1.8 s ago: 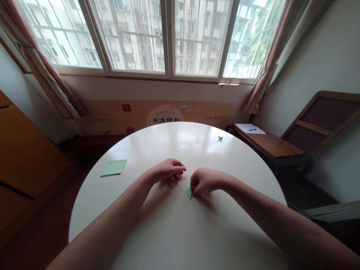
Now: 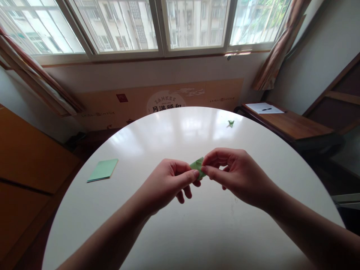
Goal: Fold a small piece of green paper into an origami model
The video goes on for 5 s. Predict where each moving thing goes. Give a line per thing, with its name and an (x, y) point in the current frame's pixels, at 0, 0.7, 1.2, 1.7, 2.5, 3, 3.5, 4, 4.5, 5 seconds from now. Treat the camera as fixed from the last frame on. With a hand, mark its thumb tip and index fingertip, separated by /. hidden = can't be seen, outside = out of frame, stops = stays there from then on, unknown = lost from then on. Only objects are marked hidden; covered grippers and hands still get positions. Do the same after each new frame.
small folded green origami paper: (198, 167) (198, 167) (199, 167) (198, 168) (199, 167) (196, 162) (198, 160) (199, 162) (195, 166) (192, 159)
left hand: (203, 176)/(199, 186) (204, 178)/(201, 188) (204, 177)/(202, 188) (204, 179)/(202, 189) (203, 180)/(203, 188) (199, 173)/(200, 182) (204, 172)/(203, 181) (205, 171)/(204, 180) (198, 163)/(194, 170) (195, 161)/(193, 167)
right hand: (202, 170)/(201, 172) (203, 172)/(202, 174) (203, 172)/(202, 173) (203, 172)/(200, 174) (203, 172)/(202, 174) (203, 164)/(201, 156) (202, 167)/(203, 175) (205, 161)/(206, 176) (199, 168)/(197, 180) (199, 166)/(196, 172)

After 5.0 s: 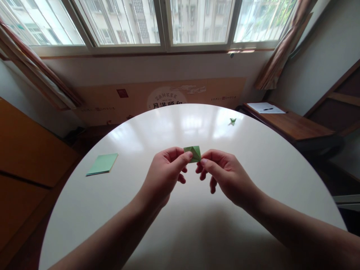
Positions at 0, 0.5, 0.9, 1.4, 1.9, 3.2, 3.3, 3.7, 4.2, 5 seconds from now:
small folded green origami paper: (193, 154) (198, 155) (198, 165) (199, 167) (200, 170) (198, 174) (198, 175) (196, 181) (198, 172) (200, 172)
left hand: (196, 156)/(194, 162) (202, 159)/(198, 167) (200, 163)/(197, 170) (199, 161)/(199, 166) (199, 165)/(199, 169) (199, 166)/(198, 171) (198, 168)/(198, 173) (193, 162)/(193, 171) (196, 163)/(197, 170) (199, 169)/(199, 176)
right hand: (200, 161)/(197, 167) (201, 158)/(200, 163) (199, 161)/(200, 169) (200, 164)/(200, 168) (199, 166)/(200, 172) (198, 171)/(197, 177) (197, 174)/(196, 179) (195, 178)/(193, 185) (198, 169)/(197, 175) (199, 165)/(199, 169)

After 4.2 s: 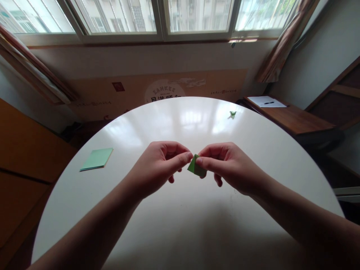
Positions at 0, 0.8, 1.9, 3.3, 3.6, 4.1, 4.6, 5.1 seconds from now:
small folded green origami paper: (196, 166) (198, 165) (200, 147) (192, 153) (190, 150) (185, 155) (185, 157) (191, 156)
left hand: (193, 156)/(194, 163) (197, 163)/(196, 170) (201, 152)/(201, 157) (191, 150)/(192, 156) (178, 136)/(185, 147) (185, 152)/(186, 153) (181, 147)/(184, 148) (184, 157)/(189, 152)
right hand: (195, 162)/(194, 169) (196, 158)/(196, 162) (205, 143)/(207, 148) (190, 153)/(191, 163) (187, 149)/(188, 158) (182, 155)/(184, 164) (188, 152)/(186, 162) (195, 147)/(184, 157)

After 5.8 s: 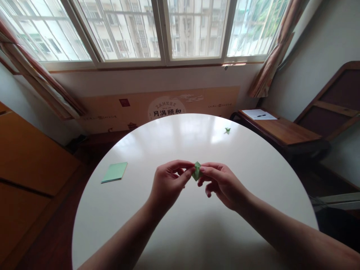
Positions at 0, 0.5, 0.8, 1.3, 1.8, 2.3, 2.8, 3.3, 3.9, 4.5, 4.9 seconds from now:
small folded green origami paper: (197, 171) (198, 171) (198, 171) (198, 169) (198, 172) (200, 175) (202, 176) (206, 177) (203, 177) (201, 174) (202, 174)
left hand: (195, 170)/(195, 168) (194, 171)/(198, 168) (195, 171)/(198, 168) (194, 171)/(195, 165) (196, 169)/(196, 168) (198, 172)/(200, 171) (200, 175)/(202, 177) (202, 179)/(204, 180) (199, 177)/(201, 179) (199, 172)/(200, 172) (198, 174)/(199, 174)
right hand: (199, 170)/(194, 173) (199, 169)/(196, 171) (200, 169)/(197, 172) (200, 168)/(196, 170) (199, 172)/(196, 174) (199, 172)/(199, 176) (199, 177)/(202, 178) (201, 182)/(204, 180) (201, 182)/(201, 178) (201, 179)/(199, 174) (201, 180)/(200, 174)

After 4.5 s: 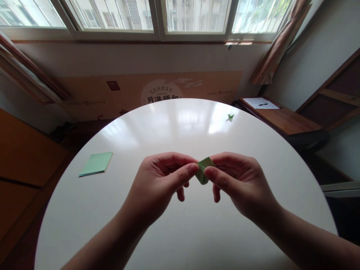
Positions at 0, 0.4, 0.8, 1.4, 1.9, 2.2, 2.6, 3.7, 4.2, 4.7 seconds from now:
left hand: (201, 167)/(202, 167) (200, 171)/(201, 170) (197, 166)/(197, 168) (197, 164)/(195, 168) (196, 169)/(196, 166) (197, 170)/(197, 169) (199, 167)/(198, 170) (195, 163)/(199, 168) (204, 167)/(205, 175) (209, 174)/(208, 187)
right hand: (204, 177)/(201, 170) (204, 178)/(202, 171) (208, 169)/(199, 166) (202, 169)/(195, 167) (201, 168)/(194, 168) (202, 169)/(196, 169) (203, 169)/(197, 170) (204, 167)/(205, 172) (204, 168)/(208, 176) (205, 167)/(208, 177)

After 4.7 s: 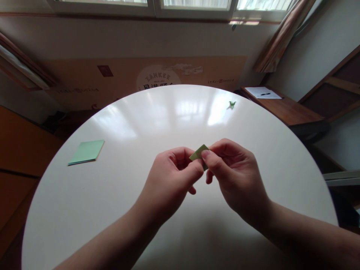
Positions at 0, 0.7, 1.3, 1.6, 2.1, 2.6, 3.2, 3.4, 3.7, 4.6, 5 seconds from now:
small folded green origami paper: (200, 157) (208, 146) (192, 143) (192, 149) (193, 150) (192, 155) (191, 153) (193, 154) (192, 154) stops
left hand: (207, 161)/(205, 176) (205, 160)/(206, 165) (194, 150)/(188, 163) (191, 147)/(191, 153) (192, 147)/(192, 156) (194, 153)/(191, 160) (195, 150)/(192, 161) (196, 152)/(192, 163) (196, 152)/(193, 162) (192, 154)/(191, 158) (192, 156)/(194, 155)
right hand: (202, 153)/(206, 164) (212, 139)/(214, 151) (196, 153)/(195, 161) (192, 158)/(196, 168) (192, 155)/(188, 163) (199, 151)/(196, 159) (199, 152)/(197, 156) (199, 151)/(199, 159) (198, 154)/(196, 157) (193, 160)/(191, 145) (197, 157)/(190, 146)

